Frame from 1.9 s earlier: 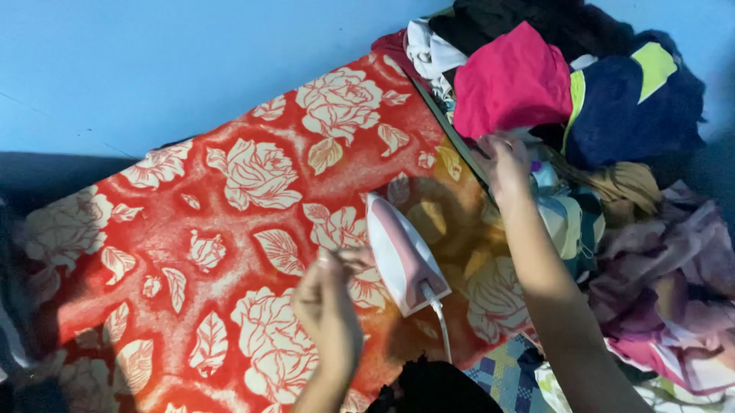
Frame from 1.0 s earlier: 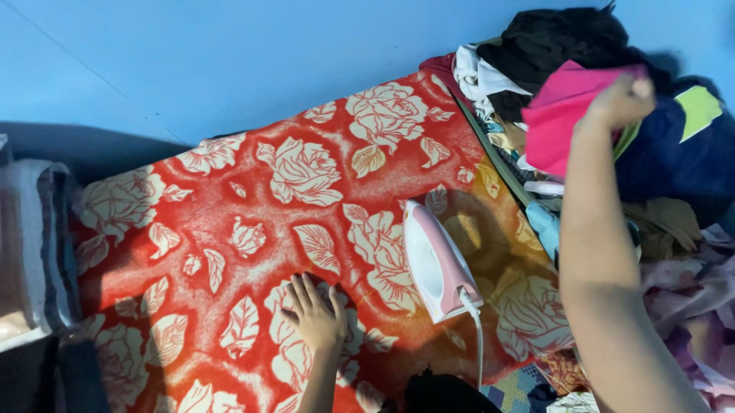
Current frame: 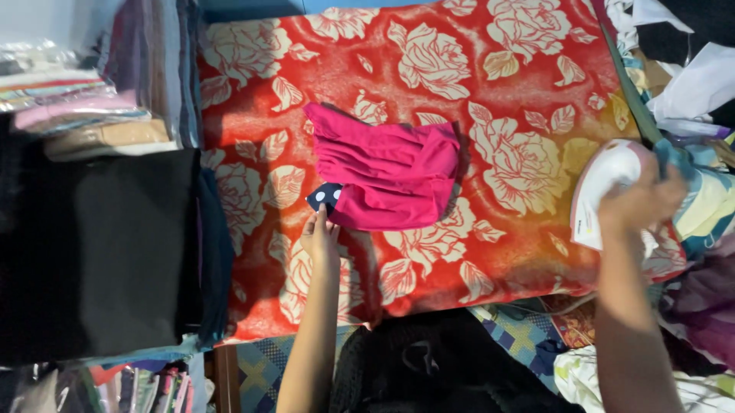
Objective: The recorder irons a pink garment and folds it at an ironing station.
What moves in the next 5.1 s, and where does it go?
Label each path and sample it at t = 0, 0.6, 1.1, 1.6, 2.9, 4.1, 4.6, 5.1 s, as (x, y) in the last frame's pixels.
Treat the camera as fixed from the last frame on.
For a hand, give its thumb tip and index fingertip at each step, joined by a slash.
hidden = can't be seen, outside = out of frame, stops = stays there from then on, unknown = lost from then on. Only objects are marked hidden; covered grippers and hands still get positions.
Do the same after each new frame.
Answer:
pink garment with polka-dot trim: (382, 173) (403, 169) (453, 131) (434, 76) (412, 166) (410, 168) (403, 165) (403, 172)
purple spray bottle: (716, 141) (716, 141) (716, 141) (716, 141) (667, 123) (643, 86) (570, 116) (553, 127)
left hand: (322, 206)/(321, 214) (300, 250)/(310, 260) (264, 75)/(275, 79) (268, 129)/(266, 131) (295, 221)/(289, 231) (291, 223)/(285, 233) (290, 222)/(284, 229) (295, 229)/(287, 233)
right hand: (615, 182)/(649, 152) (534, 154)/(537, 166) (665, 34)/(646, 41) (616, 99)/(612, 114) (656, 140)/(696, 117) (666, 90)/(673, 74) (567, 92)/(623, 88) (573, 88)/(608, 77)

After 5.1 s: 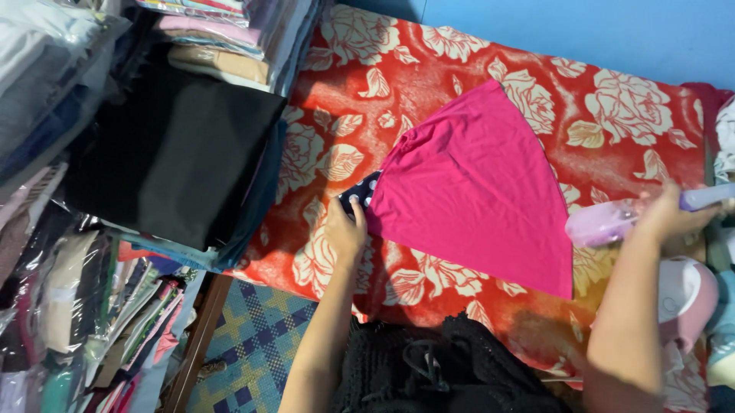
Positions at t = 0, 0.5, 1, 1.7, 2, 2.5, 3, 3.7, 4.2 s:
pink garment with polka-dot trim: (477, 193) (472, 184) (480, 185) (481, 188) (484, 185) (480, 186) (482, 187) (480, 179) (488, 176)
pink and white iron: (678, 301) (678, 301) (678, 301) (678, 301) (678, 301) (678, 301) (660, 306) (537, 258) (487, 238)
purple spray bottle: (637, 215) (524, 276) (510, 329) (546, 316) (521, 279) (709, 193) (683, 192) stops
left hand: (354, 200)/(344, 201) (353, 199)/(344, 202) (358, 196)/(348, 201) (360, 196)/(352, 202) (360, 194)/(351, 200) (358, 194)/(348, 200) (355, 195)/(351, 198) (367, 194)/(352, 196) (378, 202)/(358, 191)
right hand: (673, 187)/(715, 191) (507, 238)/(513, 228) (483, 338)/(485, 316) (526, 307)/(536, 284) (484, 279)/(494, 257) outside (672, 272)/(708, 275) (522, 264)/(515, 235) (461, 234)/(467, 228)

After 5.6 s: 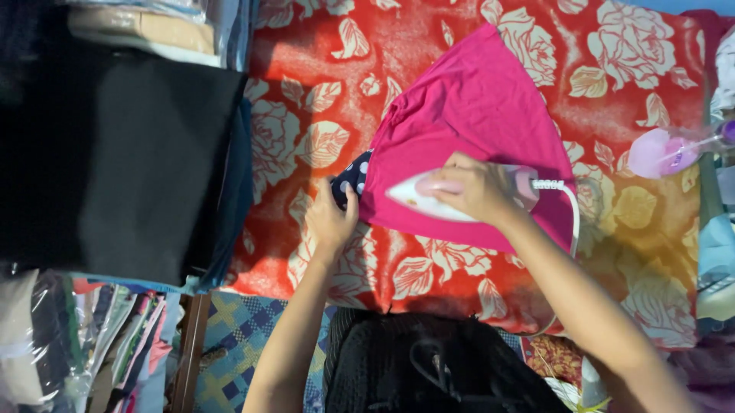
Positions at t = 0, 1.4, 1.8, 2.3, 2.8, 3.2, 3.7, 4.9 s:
pink garment with polka-dot trim: (469, 138) (478, 154) (478, 156) (478, 161) (474, 155) (480, 155) (474, 161) (482, 148)
pink and white iron: (464, 193) (486, 229) (473, 228) (484, 231) (476, 225) (436, 209) (506, 211) (400, 214)
left hand: (350, 188)/(335, 180) (348, 190)/(343, 184) (345, 191)/(345, 185) (347, 195)/(351, 191) (356, 196)/(352, 194) (351, 197)/(348, 185) (359, 200)/(350, 189) (363, 190)/(359, 179)
right hand: (437, 186)/(438, 175) (443, 239)/(447, 223) (432, 227)/(435, 212) (442, 234)/(446, 218) (440, 223)/(445, 207) (399, 200)/(403, 187) (477, 183)/(488, 168) (391, 171)/(387, 152)

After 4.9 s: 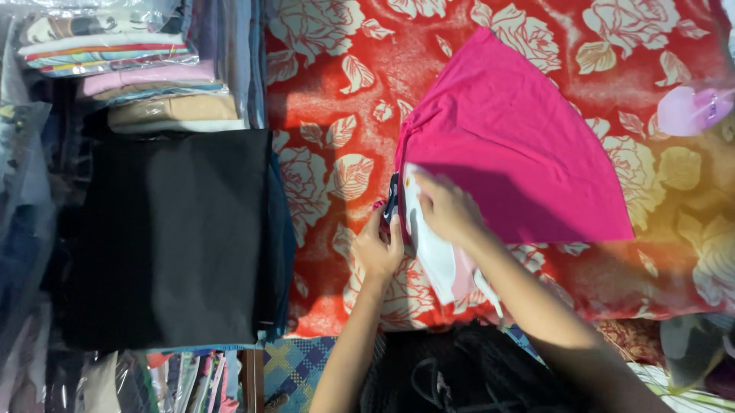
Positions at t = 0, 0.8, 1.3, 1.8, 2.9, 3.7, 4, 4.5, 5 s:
pink garment with polka-dot trim: (505, 151) (514, 142) (512, 139) (508, 148) (510, 151) (516, 155) (511, 160) (524, 150) (524, 150)
pink and white iron: (442, 235) (441, 217) (440, 241) (438, 216) (443, 195) (535, 235) (576, 220) (595, 206) (604, 181)
left hand: (397, 216)/(390, 207) (400, 213)/(395, 203) (400, 211)/(395, 202) (397, 211)/(393, 204) (401, 212)/(390, 206) (423, 217)/(405, 193) (472, 220)/(449, 187) stops
right hand: (419, 193)/(410, 175) (423, 172)/(417, 152) (421, 201)/(418, 178) (420, 173)/(418, 155) (424, 159)/(414, 143) (472, 241)/(477, 227) (527, 192)/(541, 186) (557, 168)/(575, 167) (572, 133)/(590, 136)

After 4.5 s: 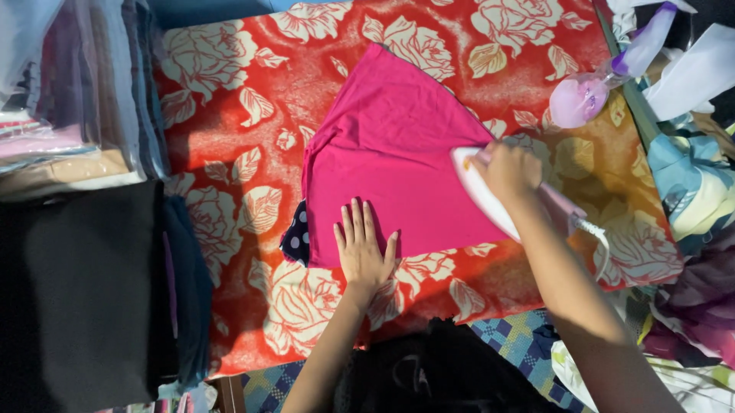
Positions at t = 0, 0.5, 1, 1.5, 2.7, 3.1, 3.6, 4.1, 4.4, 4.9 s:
pink and white iron: (512, 197) (518, 171) (504, 230) (475, 225) (437, 165) (437, 192) (399, 169) (463, 215) (427, 238) (375, 231)
left hand: (396, 234)/(366, 204) (397, 232)/(365, 203) (376, 235)/(345, 207) (376, 235)/(335, 209) (374, 239)/(337, 208) (364, 245)/(336, 212) (360, 241)/(332, 210) (354, 237)/(322, 211) (351, 235)/(318, 211) (343, 235)/(319, 211)
right hand: (470, 166)/(488, 162) (479, 130)/(498, 130) (457, 223)/(464, 205) (424, 228)/(434, 207) (388, 161)/(401, 146) (387, 185)/(394, 164) (352, 166)/(359, 147) (427, 196)/(430, 170) (402, 226)/(387, 194) (349, 206)/(339, 176)

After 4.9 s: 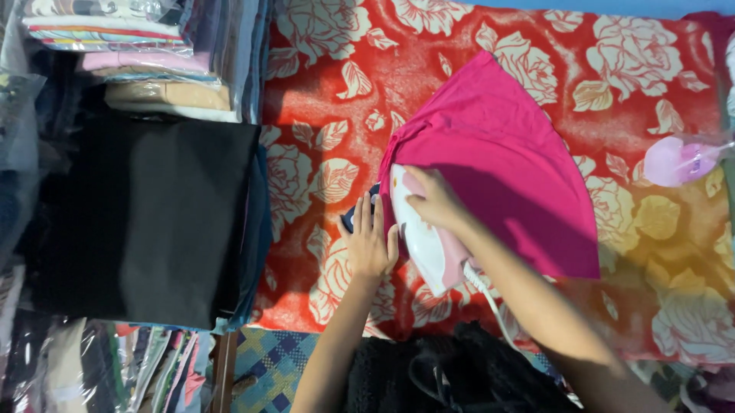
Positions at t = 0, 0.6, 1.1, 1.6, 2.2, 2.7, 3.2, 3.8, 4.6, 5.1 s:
pink garment with polka-dot trim: (489, 174) (489, 174) (489, 174) (489, 174) (489, 174) (485, 180) (459, 192) (455, 211) (453, 195) (453, 195)
pink and white iron: (428, 229) (452, 213) (468, 256) (472, 245) (617, 247) (674, 276) (674, 276) (663, 268) (535, 223) (515, 193)
left hand: (396, 224)/(380, 195) (395, 223)/(379, 198) (393, 225)/(377, 200) (391, 222)/(371, 195) (388, 220)/(342, 200) (362, 211)/(340, 215) (319, 191)/(294, 184) (449, 234)/(427, 196) (460, 245)/(434, 206) (426, 226)/(395, 189)
right hand: (407, 199)/(406, 167) (434, 184)/(431, 159) (442, 235)/(429, 201) (419, 243)/(409, 225) (614, 197)/(627, 186) (557, 266)/(561, 250) (560, 302)/(556, 303) (674, 237)/(691, 235) (524, 211)/(527, 190) (494, 192)/(497, 172)

